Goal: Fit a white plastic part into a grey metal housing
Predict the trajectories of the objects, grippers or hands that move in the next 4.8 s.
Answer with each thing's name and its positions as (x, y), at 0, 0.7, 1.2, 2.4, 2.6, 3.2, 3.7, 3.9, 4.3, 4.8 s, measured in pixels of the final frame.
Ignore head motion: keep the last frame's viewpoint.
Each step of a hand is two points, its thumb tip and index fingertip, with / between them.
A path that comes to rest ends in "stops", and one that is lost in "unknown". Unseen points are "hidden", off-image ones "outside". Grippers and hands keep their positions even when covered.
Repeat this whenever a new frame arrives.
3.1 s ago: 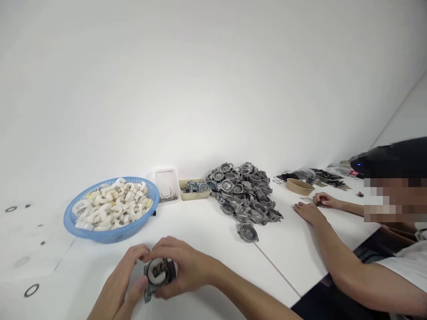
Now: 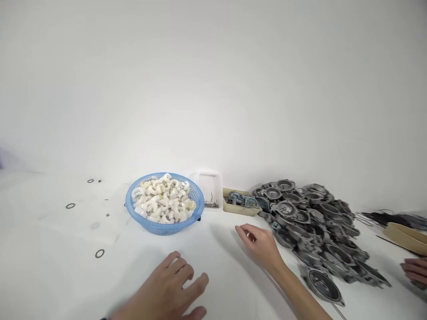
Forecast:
empty grey metal housing: (324, 285) (324, 285) (324, 285) (324, 285) (324, 285) (331, 299) (348, 252) (340, 223) hidden hidden
left hand: (205, 308)/(206, 279) (183, 273)/(172, 281) (184, 280)/(176, 285) unknown
right hand: (237, 225)/(239, 236) (223, 258)/(221, 262) (215, 261)/(213, 261) (220, 258)/(231, 268) (234, 249)/(239, 255) (325, 300)/(320, 273) (333, 253)/(335, 238) (324, 213)/(327, 208) (235, 237)/(221, 228) (219, 254)/(208, 251)

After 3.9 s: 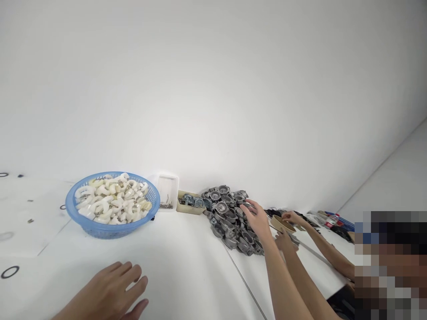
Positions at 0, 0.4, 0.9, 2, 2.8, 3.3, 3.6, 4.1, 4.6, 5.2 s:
left hand: (139, 290)/(143, 286) (137, 281)/(135, 285) (137, 256)/(133, 262) (135, 254)/(133, 256) (134, 255)/(130, 255) (132, 259)/(130, 258) (132, 260)/(131, 258) (133, 267)/(134, 263) (132, 267)/(130, 261) (133, 256)/(128, 258)
right hand: (241, 204)/(243, 200) (183, 226)/(173, 219) (168, 241)/(159, 239) (162, 254)/(152, 255) (164, 251)/(154, 252) (164, 253)/(156, 252) (164, 252)/(156, 251) (169, 246)/(161, 244) (168, 246)/(161, 244) (167, 242)/(160, 243)

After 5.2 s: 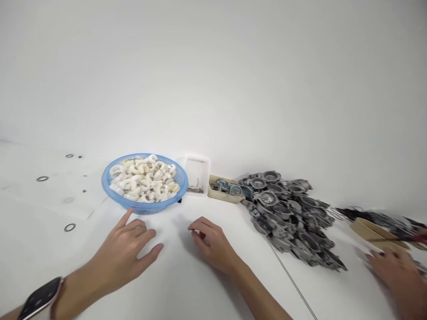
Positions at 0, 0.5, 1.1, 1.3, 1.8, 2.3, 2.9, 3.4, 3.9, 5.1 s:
left hand: (157, 242)/(153, 242) (162, 245)/(143, 239) (163, 248)/(142, 237) (164, 249)/(144, 237) (164, 248)/(145, 236) (157, 237)/(155, 230) (156, 237)/(151, 235) (156, 238)/(148, 240) (156, 240)/(145, 243) (224, 271)/(217, 191)
right hand: (196, 233)/(188, 233) (189, 228)/(183, 229) (187, 229)/(181, 228) (189, 229)/(183, 227) (193, 227)/(186, 223) (191, 232)/(183, 229) (190, 235)/(181, 234) (190, 238)/(181, 238) (187, 239)/(179, 240) unknown

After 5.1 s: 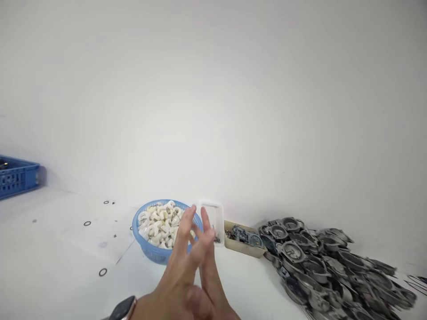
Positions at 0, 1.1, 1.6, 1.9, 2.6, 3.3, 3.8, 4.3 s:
left hand: (228, 317)/(213, 237) outside outside/(226, 294) (183, 238)/(191, 195) (181, 229)/(187, 199) (172, 261)/(176, 250) (175, 266)/(180, 249) (173, 263)/(178, 248)

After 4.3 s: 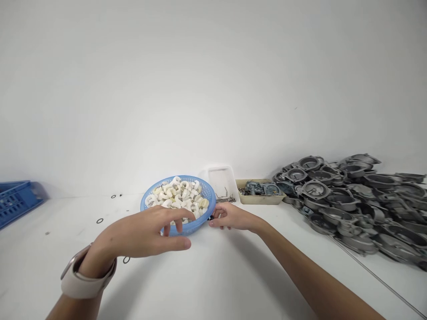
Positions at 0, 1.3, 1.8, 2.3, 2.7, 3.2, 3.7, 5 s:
small black part: (211, 218) (217, 215) (217, 214) (221, 218) (220, 213) (218, 212) (220, 214) (223, 214)
left hand: (190, 241)/(194, 223) (185, 244)/(190, 220) (185, 243)/(189, 219) (185, 244)/(189, 220) (186, 244)/(190, 220) (186, 244)/(190, 219) (185, 244)/(188, 219) (181, 246)/(188, 221)
right hand: (208, 225)/(207, 220) (211, 220)/(209, 217) (213, 221)/(211, 219) (217, 216)/(212, 214) (222, 222)/(213, 214) (216, 211)/(217, 215) stops

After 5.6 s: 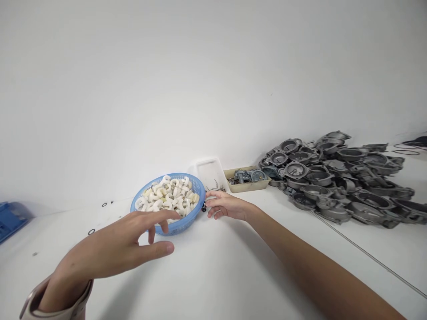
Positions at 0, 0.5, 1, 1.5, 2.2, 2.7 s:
small black part: (204, 209) (202, 210) (200, 210) (200, 210) (200, 208) (184, 208)
left hand: (170, 243)/(175, 218) (171, 245)/(175, 220) (172, 245)/(176, 220) (172, 245)/(177, 220) (172, 244)/(177, 218) (139, 254)/(154, 214)
right hand: (204, 205)/(202, 201) (203, 208)/(201, 206) (203, 210)/(199, 207) (203, 214)/(196, 208) (203, 210)/(200, 206) (227, 181)/(227, 182)

